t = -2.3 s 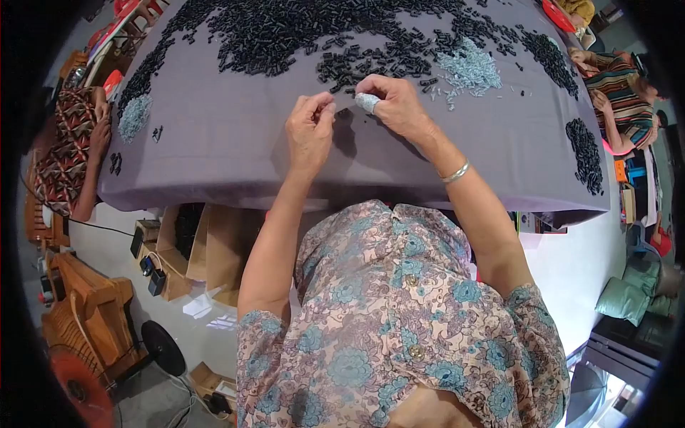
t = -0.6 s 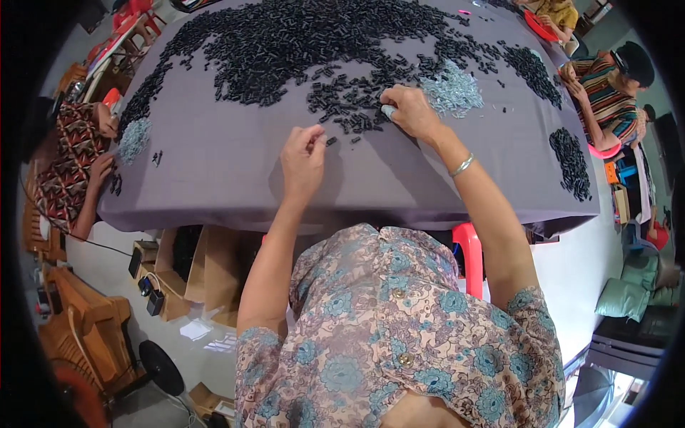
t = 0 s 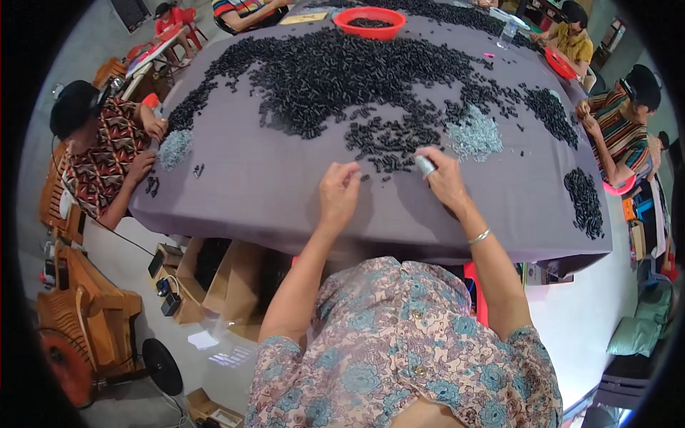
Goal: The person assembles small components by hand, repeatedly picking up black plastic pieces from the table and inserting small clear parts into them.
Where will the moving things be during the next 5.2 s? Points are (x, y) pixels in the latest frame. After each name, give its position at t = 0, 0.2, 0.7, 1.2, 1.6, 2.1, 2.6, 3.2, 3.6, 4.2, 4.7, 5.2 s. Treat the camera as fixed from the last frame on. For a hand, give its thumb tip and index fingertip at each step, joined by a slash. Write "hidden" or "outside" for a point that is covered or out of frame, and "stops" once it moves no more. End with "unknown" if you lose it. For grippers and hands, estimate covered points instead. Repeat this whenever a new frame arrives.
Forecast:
left hand: (357, 174)/(356, 169) (356, 174)/(356, 168) (357, 174)/(356, 168) (357, 178)/(358, 172) (351, 173)/(351, 168) (355, 175)/(355, 173) (355, 175)/(355, 170) (355, 174)/(356, 169) (383, 176)/(382, 163) (373, 178)/(374, 174) (379, 188)/(380, 183) (370, 185)/(370, 179)
right hand: (423, 164)/(418, 155) (416, 166)/(413, 158) (420, 163)/(412, 157) (420, 171)/(411, 169) (388, 187)/(386, 178) (458, 168)/(449, 153) (470, 181)/(459, 160) (433, 144)/(428, 134) (388, 169)/(394, 150) (381, 187)/(379, 170) (383, 198)/(380, 182) (387, 192)/(382, 185)

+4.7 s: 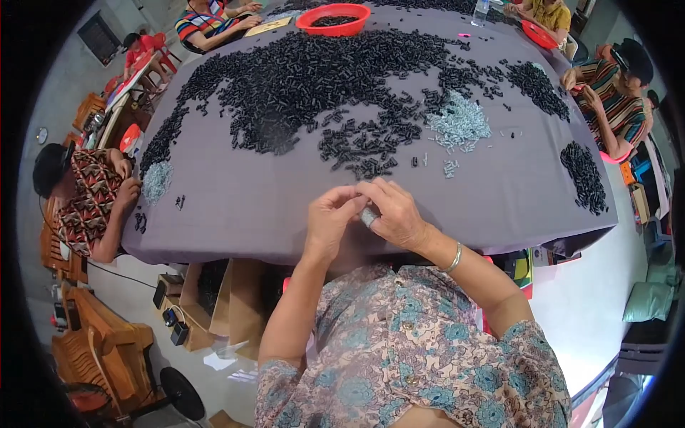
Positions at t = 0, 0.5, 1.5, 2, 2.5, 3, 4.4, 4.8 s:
black plastic tube: hidden hidden hidden (354, 189) (361, 186) (359, 188) (338, 181) (335, 184)
left hand: (361, 197)/(363, 192) (352, 195)/(352, 188) (353, 193)/(353, 188) (356, 194)/(355, 188) (362, 192)/(361, 186) (361, 194)/(357, 188) (342, 185)/(339, 179) (338, 187)/(335, 182)
right hand: (367, 208)/(360, 192) (372, 199)/(366, 193) (441, 146)/(439, 142) (422, 145)/(428, 151) (375, 167)/(372, 166) (366, 175)/(362, 174) (378, 158)/(375, 156) (384, 165)/(377, 159)

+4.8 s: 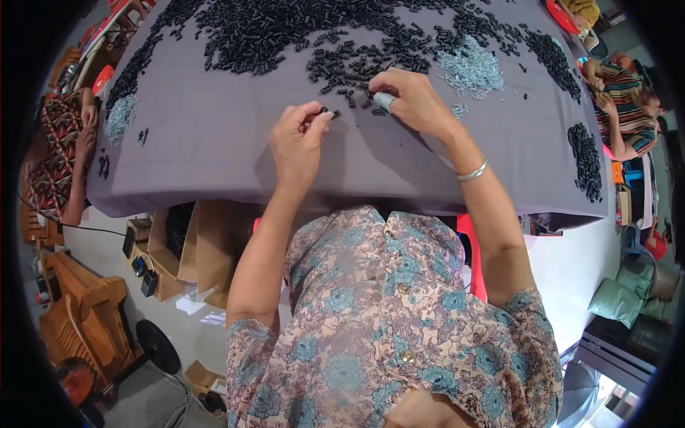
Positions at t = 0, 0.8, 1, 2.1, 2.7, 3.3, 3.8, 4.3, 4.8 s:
black plastic tube: (323, 110) (330, 111) (339, 112) (351, 117) (345, 118) (341, 110) (338, 109) (354, 116) (305, 110)
left hand: (326, 115)/(323, 109) (334, 116)/(329, 109) (342, 118)/(338, 111) (352, 124)/(348, 112) (351, 124)/(347, 116) (344, 116)/(341, 106) (341, 117)/(338, 106) (359, 125)/(354, 110) (357, 126)/(355, 108)
right hand: (383, 96)/(375, 88) (379, 103)/(364, 97) (372, 103)/(363, 94) (356, 101)/(357, 105) (347, 108)/(347, 111) (364, 76)/(358, 97) (366, 83)/(360, 96) (359, 98)/(371, 130) (351, 100)/(362, 130)

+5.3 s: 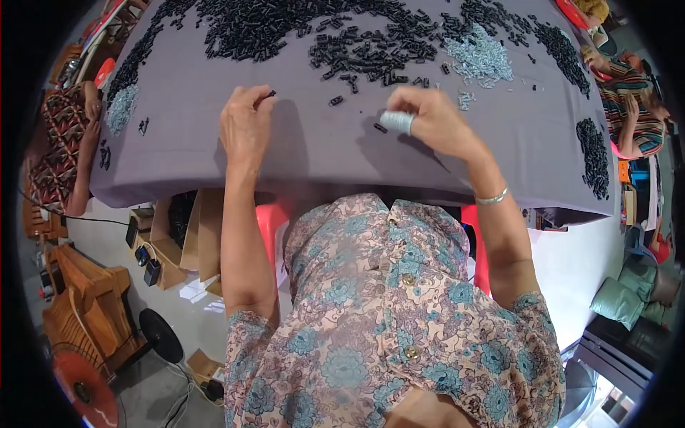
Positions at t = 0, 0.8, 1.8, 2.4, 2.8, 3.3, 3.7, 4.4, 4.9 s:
black plastic tube: (336, 101) (338, 99) (354, 104) (362, 109) (364, 108) (368, 105) (366, 104) (364, 107) (376, 111)
small black plastic piece: (380, 127) (399, 97) stops
left hand: (270, 98)/(266, 91) (338, 105)/(336, 93) (350, 109)/(352, 101) (361, 116)/(362, 109) (363, 115)/(363, 106) (367, 112)/(368, 98) (367, 110)/(369, 97) (352, 102)/(358, 99) (365, 108)/(372, 104)
right hand: (386, 119)/(396, 117) (411, 101)/(408, 94) (486, 76)/(481, 70) (449, 89)/(442, 82) (431, 85)/(429, 85) (384, 101)/(382, 101) (386, 108)/(384, 110) (387, 110)/(388, 105) (386, 114)/(386, 109)

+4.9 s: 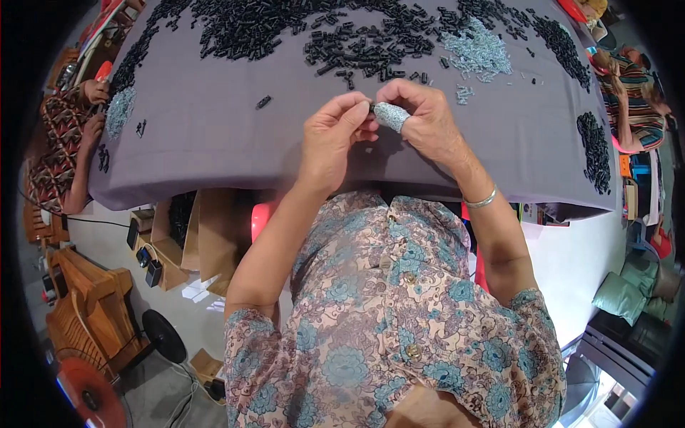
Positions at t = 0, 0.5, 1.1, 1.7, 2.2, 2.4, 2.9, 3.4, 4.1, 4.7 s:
black plastic tube: (371, 107) (370, 111) (350, 103) (356, 102) (358, 103) (358, 104) (355, 107) (352, 98) (322, 98) (300, 99)
left hand: (361, 104)/(368, 100) (364, 119)/(369, 105) (344, 109)/(347, 99) (357, 108)/(358, 102) (360, 110)/(359, 99) (359, 110)/(360, 100) (360, 111)/(359, 101) (356, 105)/(353, 94) (376, 118)/(377, 103) (300, 100)/(294, 93)
right hand: (382, 110)/(382, 105) (378, 108)/(378, 107) (387, 100)/(383, 83) (427, 78)/(416, 69) (374, 94)/(372, 91) (374, 94)/(371, 94) (371, 96)/(364, 99) (373, 79)/(368, 89) (380, 96)/(388, 122) (413, 67)/(416, 78)

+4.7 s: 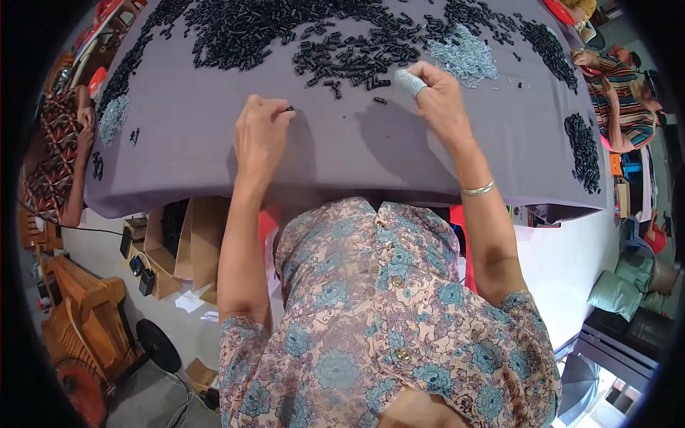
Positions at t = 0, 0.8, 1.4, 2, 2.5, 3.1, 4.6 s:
black plastic tube: hidden hidden (365, 115) (352, 117) (362, 126) (362, 121) (340, 110)
left hand: (289, 110)/(283, 103) (324, 116)/(322, 106) (364, 131)/(356, 103) (351, 125)/(350, 115) (358, 131)/(360, 123) (361, 128)/(361, 120) (342, 117)/(343, 111)
right hand: (398, 75)/(402, 87) (396, 86)/(389, 75) (369, 120)/(367, 112) (362, 113)/(357, 111) (390, 115)/(382, 109) (438, 101)/(437, 93) (410, 91)/(404, 81)

